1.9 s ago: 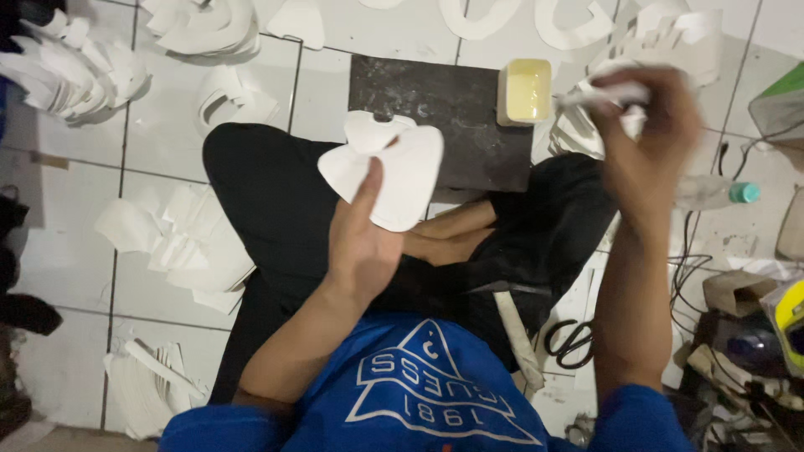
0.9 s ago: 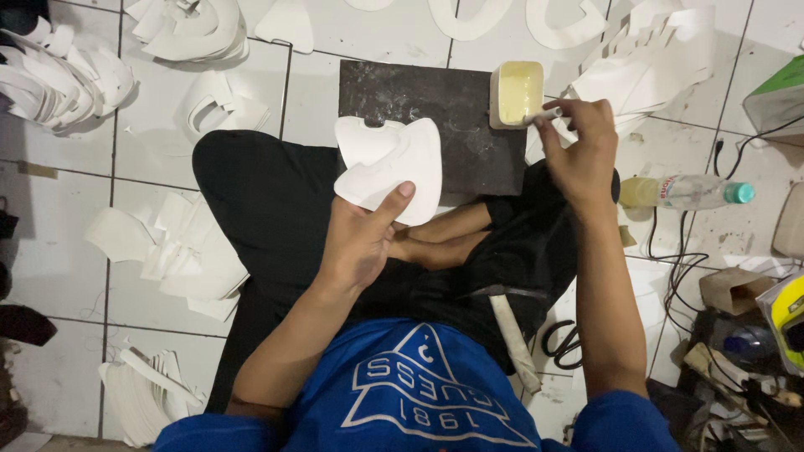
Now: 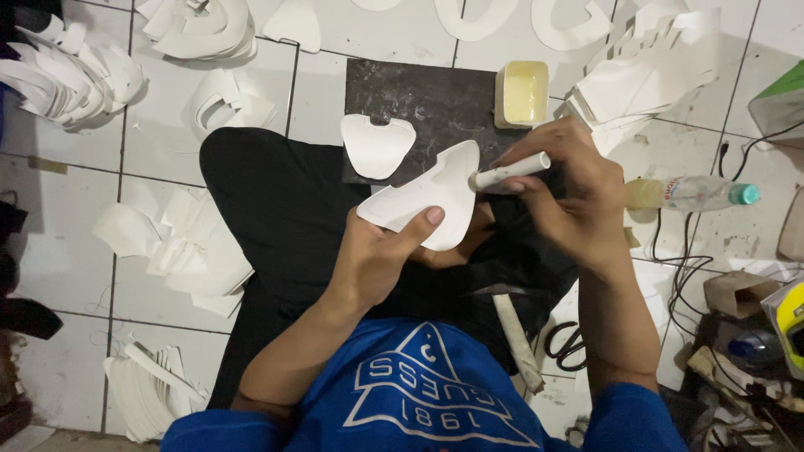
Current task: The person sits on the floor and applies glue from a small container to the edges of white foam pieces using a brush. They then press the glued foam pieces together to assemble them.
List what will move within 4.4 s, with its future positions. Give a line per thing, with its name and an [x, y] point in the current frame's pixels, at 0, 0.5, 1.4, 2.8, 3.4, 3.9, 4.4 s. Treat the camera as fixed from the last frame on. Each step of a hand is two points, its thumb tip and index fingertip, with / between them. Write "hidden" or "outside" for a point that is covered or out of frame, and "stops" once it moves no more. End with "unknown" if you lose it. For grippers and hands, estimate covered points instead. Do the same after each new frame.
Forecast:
white tube-handled glue brush: [510, 171] [492, 197] [538, 241] [520, 146] [756, 123] [515, 175] [723, 174]
white notched triangular foam piece: [430, 201] [418, 183] [397, 153] [428, 191] [409, 182] [419, 186] [386, 141]
left hand: [438, 213]/[440, 187] [428, 200]/[425, 157] [384, 178]/[385, 134] [420, 213]/[425, 177] [395, 195]/[404, 157] [408, 196]/[422, 177] [359, 158]/[358, 130]
right hand: [509, 169]/[511, 159] [496, 198]/[486, 193] [539, 256]/[534, 231] [512, 148]/[519, 137] [756, 121]/[753, 110] [514, 176]/[511, 168] [730, 184]/[735, 171]

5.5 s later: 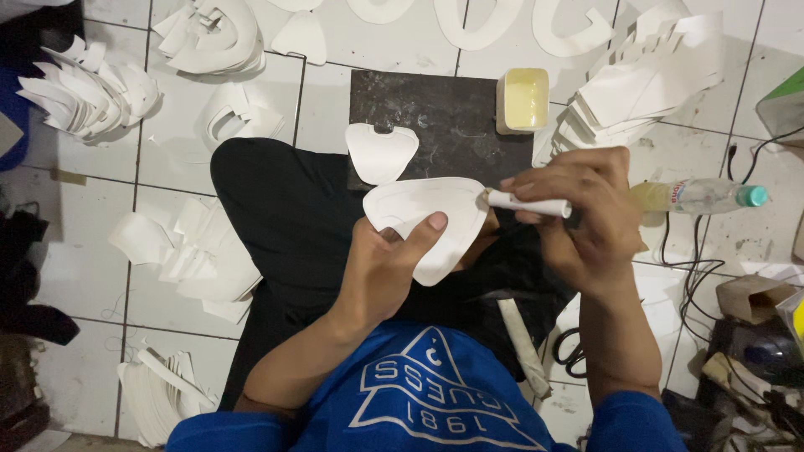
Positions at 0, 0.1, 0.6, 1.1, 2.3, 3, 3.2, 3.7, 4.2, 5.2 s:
white tube-handled glue brush: [526, 203] [522, 200] [533, 210] [534, 92] [539, 168] [506, 187] [529, 177] [508, 190] [506, 221] [500, 232]
white notched triangular foam piece: [431, 222] [429, 222] [419, 200] [404, 182] [433, 202] [425, 197] [434, 203] [428, 195] [418, 188] [418, 191]
left hand: [442, 219]/[445, 195] [439, 220]/[439, 189] [425, 199]/[429, 169] [417, 190]/[403, 156] [447, 213]/[442, 185] [444, 206]/[444, 169] [452, 211]/[448, 172] [448, 207]/[448, 169] [446, 207]/[438, 169] [455, 207]/[443, 211]
right hand: [526, 196]/[521, 198] [521, 190]/[518, 192] [534, 205]/[531, 210] [527, 96]/[534, 87] [537, 175]/[548, 151] [505, 194]/[504, 179] [533, 181]/[530, 168] [517, 191]/[508, 176] [520, 226]/[503, 207] [491, 232]/[495, 221]

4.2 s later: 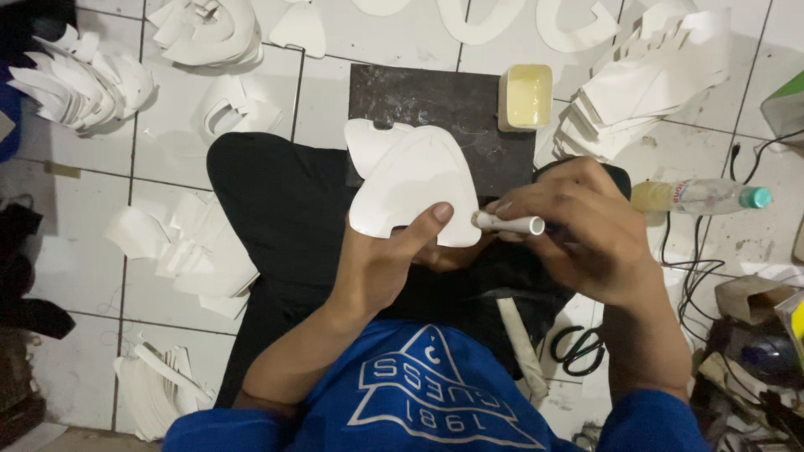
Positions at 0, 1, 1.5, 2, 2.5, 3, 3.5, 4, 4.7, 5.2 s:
white tube-handled glue brush: [507, 223] [500, 234] [518, 222] [509, 213] [596, 183] [597, 154] [527, 155] [654, 109] [610, 143] [599, 127]
white notched triangular foam piece: [417, 188] [411, 195] [410, 189] [424, 214] [428, 218] [413, 208] [425, 224] [263, 52] [353, 48] [367, 38]
left hand: [445, 209]/[438, 169] [455, 208]/[442, 212] [443, 207]/[431, 209] [454, 228]/[461, 183] [446, 240]/[443, 185] [434, 228]/[427, 172] [438, 246]/[437, 186] [272, 73]/[266, 63] [359, 70]/[354, 73] [365, 62]/[362, 64]
right hand: [522, 229]/[504, 210] [491, 233]/[495, 222] [512, 227]/[512, 216] [514, 209]/[509, 202] [585, 165]/[600, 177] [579, 144]/[595, 137] [521, 146]/[525, 143] [654, 106]/[670, 110] [613, 145]/[624, 141] [600, 130]/[611, 127]

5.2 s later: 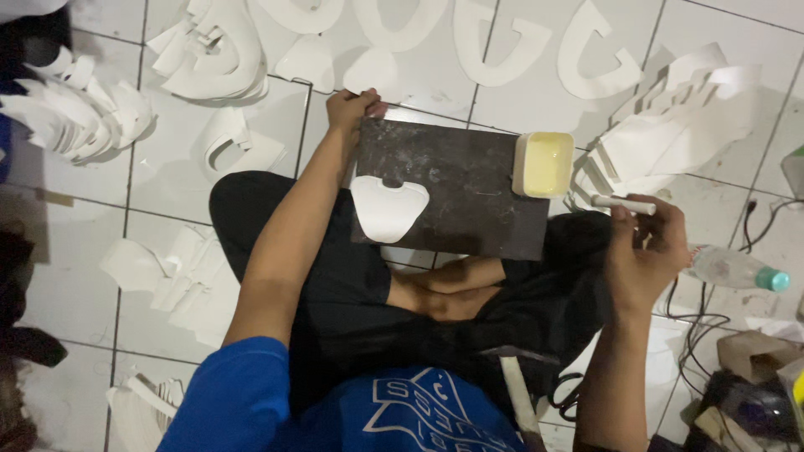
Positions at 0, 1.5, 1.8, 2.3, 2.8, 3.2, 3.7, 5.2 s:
white tube-handled glue brush: [623, 203] [569, 203] [557, 209] [597, 248] [593, 397] [544, 380] [534, 379] [543, 402]
white notched triangular foam piece: [388, 210] [394, 210] [395, 213] [387, 243] [439, 362] [447, 397] [454, 412] [443, 407]
left hand: [376, 92]/[373, 94] [395, 207]/[354, 181] [395, 209]/[356, 186] [380, 216]/[382, 201] [451, 344]/[455, 304] [463, 381]/[484, 335] [469, 400]/[487, 343] [459, 378]/[465, 310]
right hand: [624, 206]/[636, 205] [558, 204]/[573, 198] [545, 214]/[563, 206] [596, 247]/[601, 241] [582, 402]/[586, 388] [562, 374]/[537, 376] [546, 372]/[520, 370] [557, 394]/[530, 387]

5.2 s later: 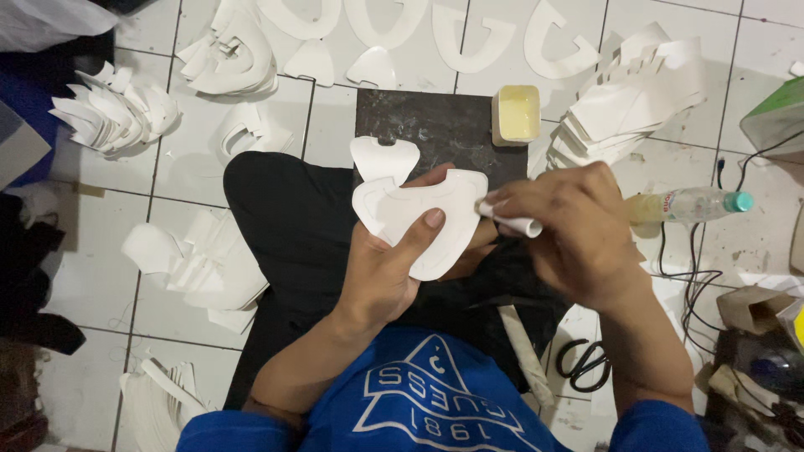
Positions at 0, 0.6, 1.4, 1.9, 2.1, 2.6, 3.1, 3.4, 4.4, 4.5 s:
white tube-handled glue brush: [509, 220] [519, 243] [481, 263] [500, 256] [516, 261] [522, 308] [543, 311] [553, 306] [545, 280] [536, 287]
white notched triangular foam piece: [425, 220] [420, 203] [438, 212] [453, 201] [466, 209] [480, 252] [488, 259] [497, 257] [498, 223] [488, 225]
black plastic bag: hidden hidden hidden hidden hidden [160, 166] [160, 166] [148, 184] [96, 334] [95, 331]
left hand: [439, 213]/[443, 175] [426, 199]/[422, 163] [417, 212]/[433, 190] [450, 198]/[436, 212] [473, 207]/[463, 215] [485, 250]/[474, 255] [385, 232]/[401, 218] [221, 165]/[194, 167] [97, 370]/[71, 365] [88, 339]/[65, 360]
right hand: [518, 209]/[497, 209] [516, 237]/[506, 235] [480, 271]/[474, 259] [500, 260]/[495, 249] [515, 265]/[510, 253] [519, 316]/[516, 302] [547, 322]/[541, 300] [556, 318]/[555, 299] [547, 289]/[542, 273] [538, 295]/[532, 278]

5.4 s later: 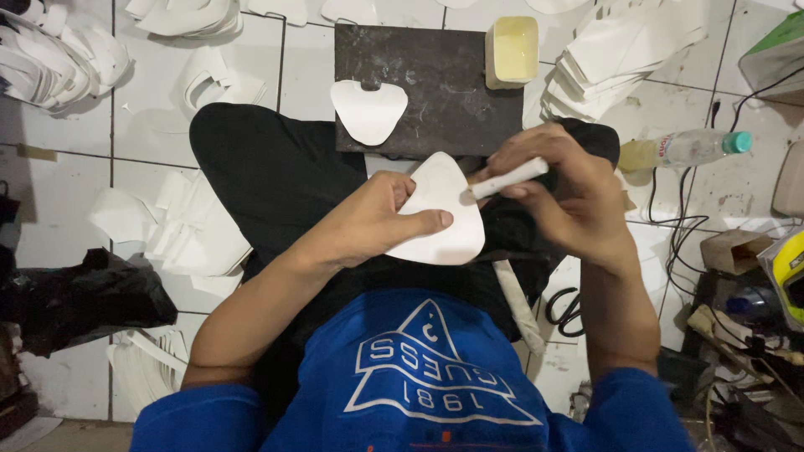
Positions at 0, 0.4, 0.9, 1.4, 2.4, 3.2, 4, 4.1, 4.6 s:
white tube-handled glue brush: [505, 181] [496, 181] [510, 204] [518, 198] [531, 68] [493, 140] [512, 153] [511, 161] [512, 165]
white notched triangular foam piece: [437, 215] [440, 214] [433, 202] [428, 195] [397, 152] [432, 183] [423, 171] [420, 170] [419, 161]
left hand: [445, 218]/[429, 217] [453, 217]/[445, 221] [447, 210]/[446, 215] [437, 196]/[435, 197] [417, 150]/[419, 151] [452, 189]/[449, 181] [449, 167]/[449, 152] [447, 165]/[452, 143] [435, 155]/[427, 124]
right hand: [504, 188]/[502, 169] [494, 184]/[488, 176] [520, 194]/[502, 190] [532, 185]/[520, 179] [530, 75]/[538, 66] [496, 136]/[475, 113] [518, 158]/[500, 144] [515, 159]/[502, 146] [528, 165]/[507, 148]

